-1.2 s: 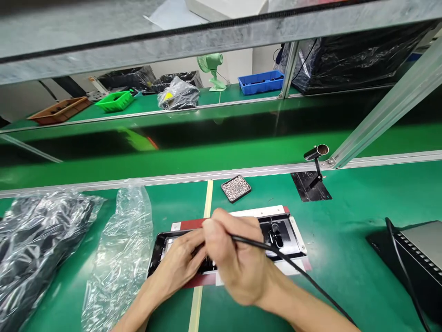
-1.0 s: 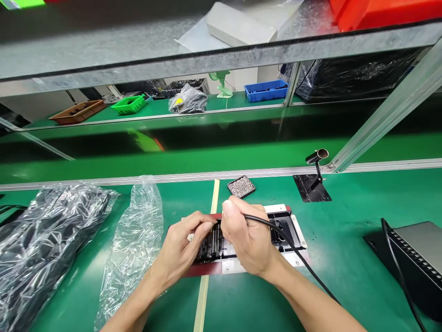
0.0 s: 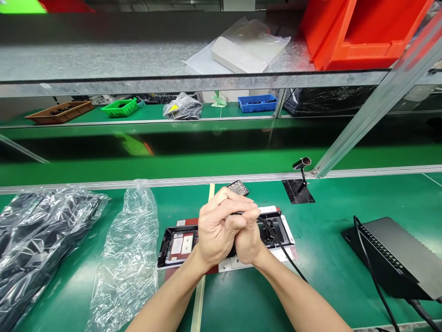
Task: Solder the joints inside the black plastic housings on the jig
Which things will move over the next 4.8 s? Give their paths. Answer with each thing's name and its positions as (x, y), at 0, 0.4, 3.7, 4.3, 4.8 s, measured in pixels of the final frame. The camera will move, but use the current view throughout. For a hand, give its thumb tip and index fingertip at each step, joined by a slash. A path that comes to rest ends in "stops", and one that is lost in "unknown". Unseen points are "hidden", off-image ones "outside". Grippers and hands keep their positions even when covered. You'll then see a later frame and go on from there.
left hand: (245, 222)/(258, 209) (241, 210)/(255, 206) unknown
right hand: (249, 215)/(218, 223) (246, 205)/(214, 220) unknown

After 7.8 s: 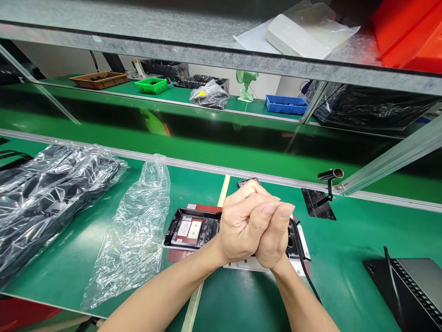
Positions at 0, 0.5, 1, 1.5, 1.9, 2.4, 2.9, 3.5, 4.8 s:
yellow-handled soldering iron with black cord: (273, 219) (272, 219) (272, 217) (275, 217) (273, 218) (272, 219) (266, 213) (270, 212) (268, 210)
left hand: (275, 206)/(288, 210) (274, 204)/(286, 211) (275, 204)/(287, 212) (276, 206)/(290, 214) (274, 211)/(290, 216) (273, 216)/(282, 220) (273, 212)/(282, 213) (272, 212)/(284, 213) (269, 213)/(280, 211)
right hand: (277, 206)/(256, 225) (264, 203)/(256, 227) (276, 204)/(256, 223) (278, 207)/(249, 221) (276, 211)/(249, 228) (278, 212)/(241, 229) (277, 206)/(251, 230) (278, 207)/(258, 226) (277, 206)/(242, 223)

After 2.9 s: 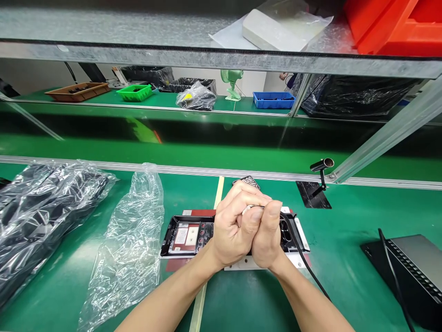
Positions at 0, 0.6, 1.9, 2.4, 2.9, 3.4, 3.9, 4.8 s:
right hand: (266, 204)/(245, 230) (267, 205)/(251, 226) (266, 204)/(236, 225) (266, 205)/(238, 227) (264, 204)/(240, 227) (265, 206)/(239, 227) (267, 204)/(240, 226) (266, 204)/(244, 226)

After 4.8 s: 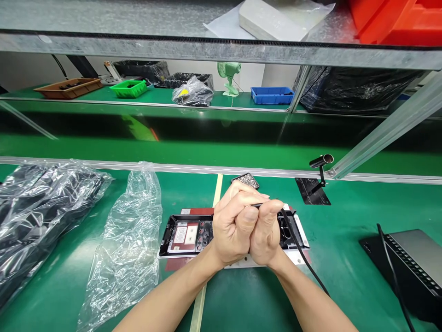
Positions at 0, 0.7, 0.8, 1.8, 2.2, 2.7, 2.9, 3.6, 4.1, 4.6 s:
yellow-handled soldering iron with black cord: (257, 207) (256, 207) (256, 207) (256, 208) (257, 208) (257, 208) (257, 208) (255, 210) (248, 222) (239, 227)
left hand: (256, 210)/(271, 205) (256, 211)/(271, 207) (255, 211)/(271, 207) (256, 211)/(272, 206) (255, 212)/(271, 207) (255, 212)/(271, 208) (255, 212)/(271, 208) (254, 215)/(271, 208) (216, 214)/(242, 175) (227, 222)/(229, 224)
right hand: (266, 203)/(243, 225) (263, 205)/(242, 226) (264, 206)/(242, 225) (264, 205)/(242, 226) (263, 207)/(246, 228) (260, 207)/(239, 228) (261, 207)/(236, 228) (254, 209)/(236, 231) (281, 202)/(243, 230) (290, 201)/(246, 230)

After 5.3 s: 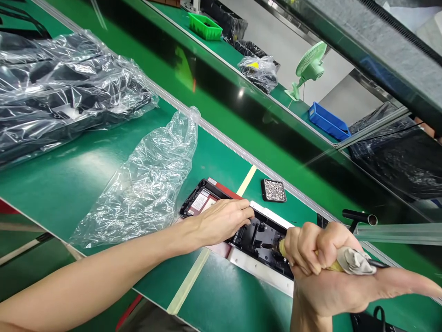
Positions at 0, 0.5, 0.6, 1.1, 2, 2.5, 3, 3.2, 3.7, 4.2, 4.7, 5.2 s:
left hand: (250, 218)/(249, 220) (247, 217)/(242, 223) (247, 216)/(242, 223) (247, 215)/(242, 224) (237, 214)/(242, 224) stops
right hand: outside/(325, 264) (430, 272)/(327, 265) (431, 270)/(327, 264) (433, 273)/(326, 264) outside/(325, 261) outside/(322, 261) outside/(325, 264) outside/(322, 264) outside/(322, 262) outside/(321, 262) outside/(323, 263) outside/(321, 261)

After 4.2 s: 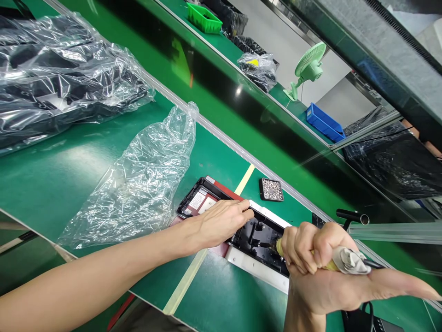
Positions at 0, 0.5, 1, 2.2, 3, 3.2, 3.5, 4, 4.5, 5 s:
yellow-handled soldering iron with black cord: (312, 255) (312, 255) (313, 255) (313, 255) (342, 260) (330, 257) (319, 253) (317, 255) stops
right hand: outside/(321, 263) outside/(323, 264) outside/(321, 262) outside/(320, 264) outside/(356, 271) outside/(342, 266) outside/(331, 261) outside/(327, 264) outside/(330, 266) outside/(329, 267)

